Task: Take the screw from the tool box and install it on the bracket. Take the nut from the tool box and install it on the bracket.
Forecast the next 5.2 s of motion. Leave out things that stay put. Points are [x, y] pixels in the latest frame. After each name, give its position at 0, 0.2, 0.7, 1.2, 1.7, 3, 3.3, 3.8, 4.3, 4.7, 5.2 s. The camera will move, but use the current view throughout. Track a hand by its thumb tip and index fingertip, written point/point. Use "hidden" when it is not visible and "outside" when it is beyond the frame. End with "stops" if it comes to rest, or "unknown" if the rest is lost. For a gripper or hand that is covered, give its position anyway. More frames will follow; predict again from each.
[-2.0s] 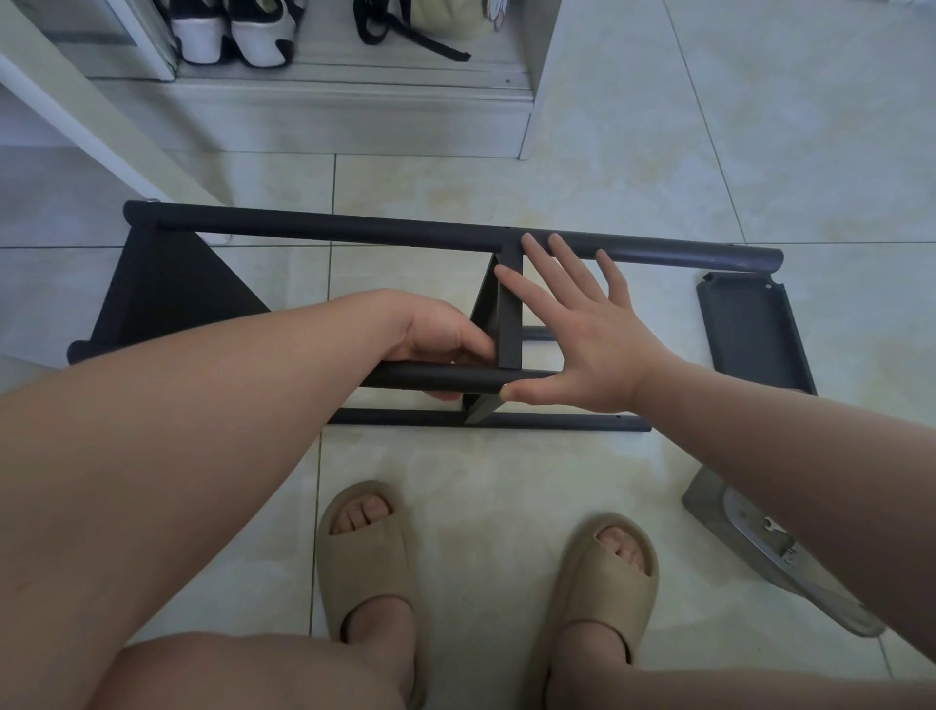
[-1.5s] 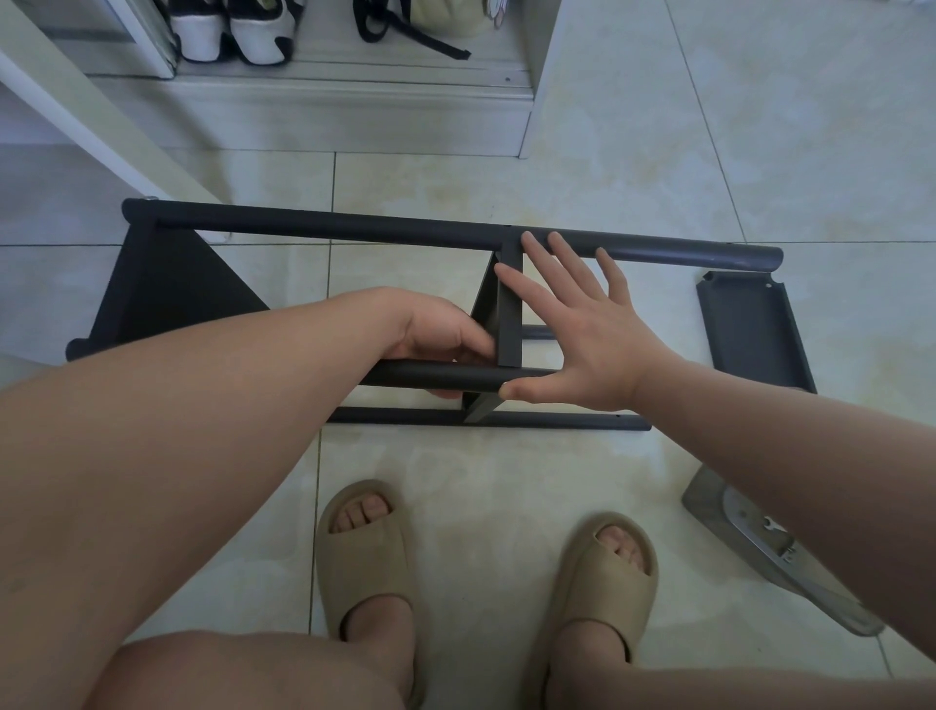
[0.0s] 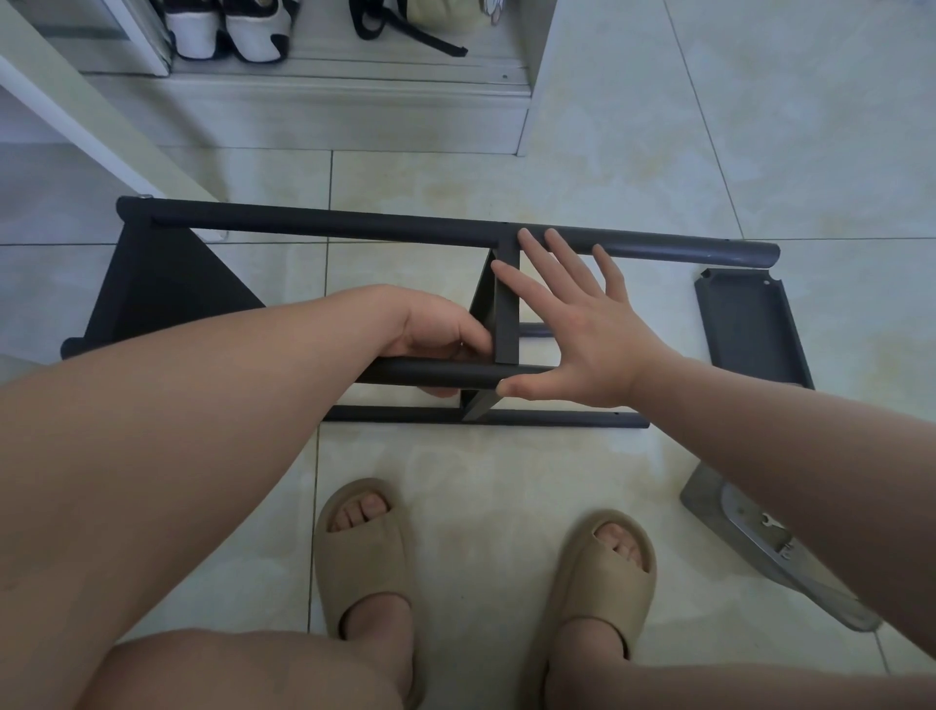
black metal shelf rack (bracket): [499, 312] [499, 311] [500, 318] [500, 318] [494, 311] [481, 282] stops
silver screw: hidden hidden hidden hidden hidden hidden [789, 501] [796, 491] [803, 481] [665, 390] [535, 357]
left hand: [493, 363]/[495, 377] [497, 367]/[495, 382] [477, 351]/[464, 362] [440, 366]/[438, 355] [449, 188]/[450, 174] [705, 436]/[718, 388] [739, 515]/[745, 487] [710, 498]/[718, 513] [709, 478]/[731, 473] [584, 323]/[593, 304] [492, 335]/[476, 363]
right hand: [496, 382]/[497, 260] [498, 383]/[498, 260] [497, 383]/[499, 262] [591, 363]/[591, 355] [583, 203]/[577, 181] [799, 432]/[809, 391] [805, 518]/[798, 505] [783, 514]/[773, 502] [796, 490]/[801, 494] [668, 403]/[658, 373] [531, 363]/[537, 362]

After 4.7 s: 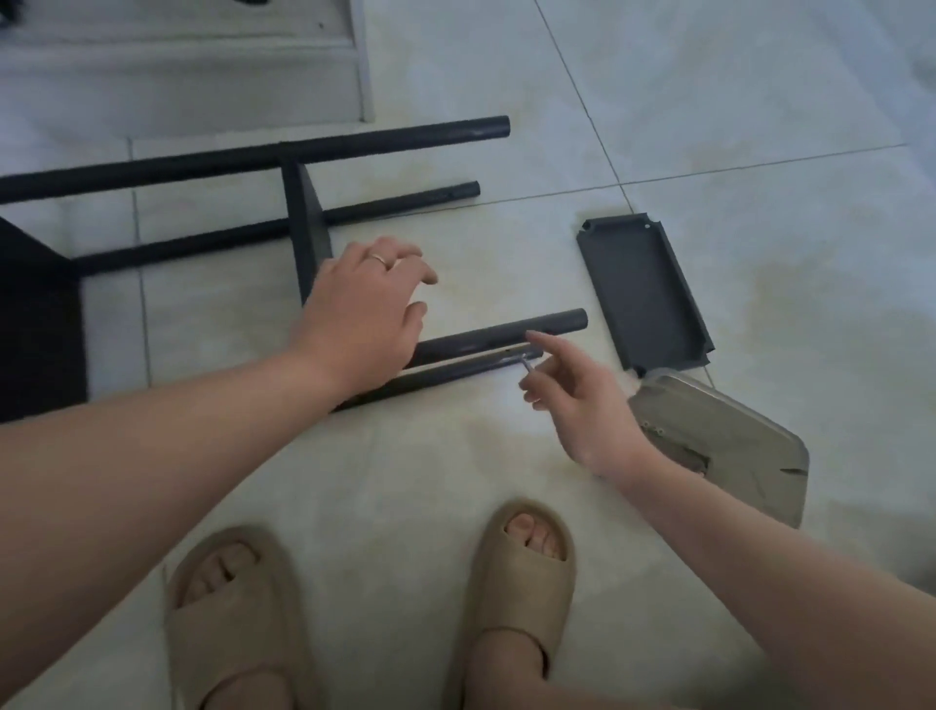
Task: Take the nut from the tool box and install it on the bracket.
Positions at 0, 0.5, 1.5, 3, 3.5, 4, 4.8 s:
black metal shelf rack (bracket): [307, 242] [313, 270] [323, 275] stops
silver screw: [526, 363] [363, 355] [388, 394] [355, 394] [348, 393] stops
left hand: [417, 303]/[427, 277] [323, 335]/[314, 371] [349, 356]/[344, 369] [343, 327]/[331, 373] [342, 328]/[330, 371] [342, 329]/[331, 368] [338, 322]/[322, 356]
right hand: [534, 377]/[519, 344] [365, 362]/[363, 360] [383, 410]/[384, 402] [362, 406]/[355, 392] [349, 408]/[354, 404] [353, 393]/[345, 392] [348, 397]/[368, 367]

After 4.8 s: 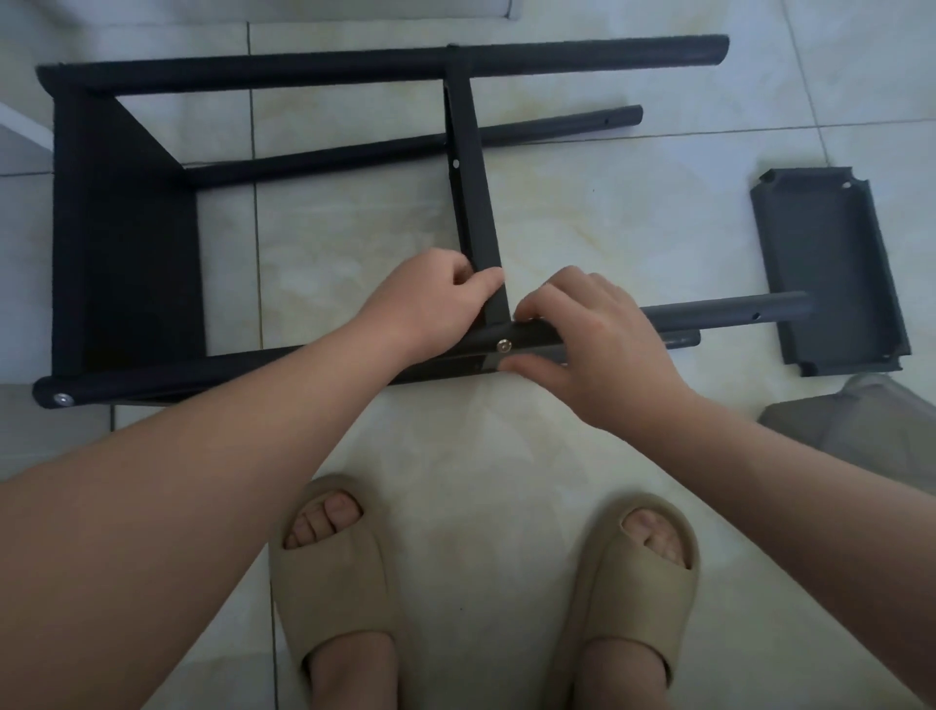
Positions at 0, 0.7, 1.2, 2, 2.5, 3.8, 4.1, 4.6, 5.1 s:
small silver nut: hidden [837, 447] [837, 447] [906, 463] [752, 324] hidden hidden hidden hidden
left hand: [498, 266]/[468, 305] [874, 476]/[882, 428] [808, 510]/[801, 493] [858, 478]/[863, 437] [696, 221]/[732, 331] [470, 318]/[477, 326] [476, 322]/[486, 328] [474, 322]/[486, 314] [479, 318]/[491, 324]
right hand: [506, 360]/[528, 326] [909, 534]/[919, 471] [839, 482]/[830, 445] [897, 473]/[891, 460] [757, 349]/[743, 318] [486, 340]/[475, 233] stops

